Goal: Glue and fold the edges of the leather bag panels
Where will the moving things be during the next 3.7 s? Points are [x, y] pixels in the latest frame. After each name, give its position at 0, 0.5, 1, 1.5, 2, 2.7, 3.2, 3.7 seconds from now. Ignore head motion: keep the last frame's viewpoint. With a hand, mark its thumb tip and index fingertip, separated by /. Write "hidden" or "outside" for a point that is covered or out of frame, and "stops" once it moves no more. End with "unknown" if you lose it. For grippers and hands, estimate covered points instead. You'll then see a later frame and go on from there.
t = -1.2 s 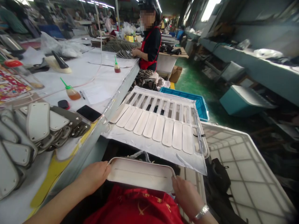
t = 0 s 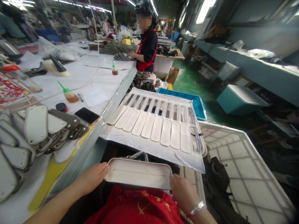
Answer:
olive bag with white leather base panel: [139, 174] [138, 175] [140, 174] [138, 174] [136, 173] [142, 173] [137, 174] [132, 175]
left hand: [109, 166]/[106, 174] [109, 167]/[104, 178] [110, 168]/[106, 176] [106, 166]/[104, 179] [112, 172]/[104, 179] [111, 166]/[104, 177] unknown
right hand: [173, 178]/[171, 187] [170, 176]/[173, 188] [173, 180]/[172, 187] [173, 176]/[173, 186] [154, 173]/[156, 163] [115, 188]/[117, 173] [181, 167]/[179, 171] [173, 177]/[175, 187]

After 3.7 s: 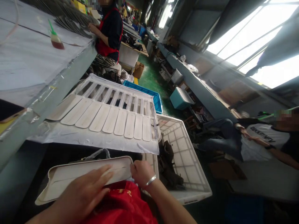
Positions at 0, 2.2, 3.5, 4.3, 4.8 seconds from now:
olive bag with white leather base panel: [86, 177] [89, 177] [94, 176] [85, 181] [79, 180]
right hand: [132, 165]/[134, 173] [127, 163]/[130, 153] [118, 162]/[115, 158] [87, 165]/[83, 162] [69, 168]/[70, 162]

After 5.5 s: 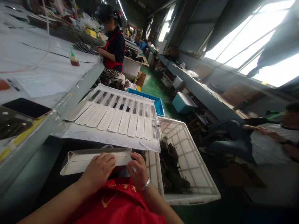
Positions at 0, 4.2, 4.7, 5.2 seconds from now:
yellow plastic scraper tool: outside outside [54, 163] [143, 153]
left hand: [114, 164]/[116, 165] outside [125, 176]/[126, 159] [123, 147]/[127, 144]
right hand: [129, 166]/[127, 166] [58, 173]/[33, 213] unknown

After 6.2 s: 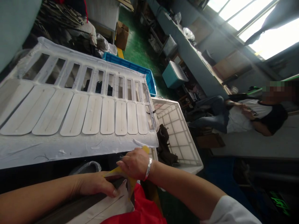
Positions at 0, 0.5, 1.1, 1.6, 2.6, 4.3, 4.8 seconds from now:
olive bag with white leather base panel: [96, 210] [84, 217] outside outside [85, 221] outside outside
yellow plastic scraper tool: [131, 171] [134, 170] [135, 172] [134, 181] [153, 174] [146, 210] [138, 219]
left hand: [114, 196]/[130, 181] [127, 175]/[126, 182] [126, 179]/[123, 186] [129, 194]/[128, 188] [126, 200]/[119, 188] [110, 213]/[132, 182] [109, 209]/[132, 187]
right hand: [117, 163]/[127, 165] [116, 169]/[124, 166] [115, 178]/[123, 172] [116, 175]/[124, 175] [154, 167]/[151, 170] [138, 215]/[134, 200] unknown

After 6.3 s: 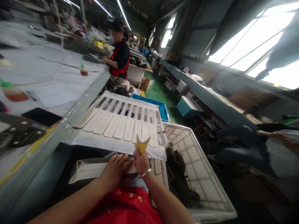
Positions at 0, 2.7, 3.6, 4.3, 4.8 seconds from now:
olive bag with white leather base panel: [102, 170] hidden [102, 173] [107, 169] [108, 170]
yellow plastic scraper tool: [142, 149] [97, 155] [120, 188] [123, 183] [123, 188]
right hand: [139, 147]/[136, 148] [78, 153]/[89, 156] [116, 180]/[122, 184] [119, 175]/[125, 179] [120, 179]/[121, 182]

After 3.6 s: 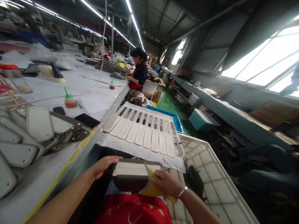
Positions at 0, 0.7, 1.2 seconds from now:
olive bag with white leather base panel: [136, 172] [141, 170] [142, 171]
left hand: [119, 160]/[124, 158] [123, 162]/[129, 161] [124, 156]/[128, 157]

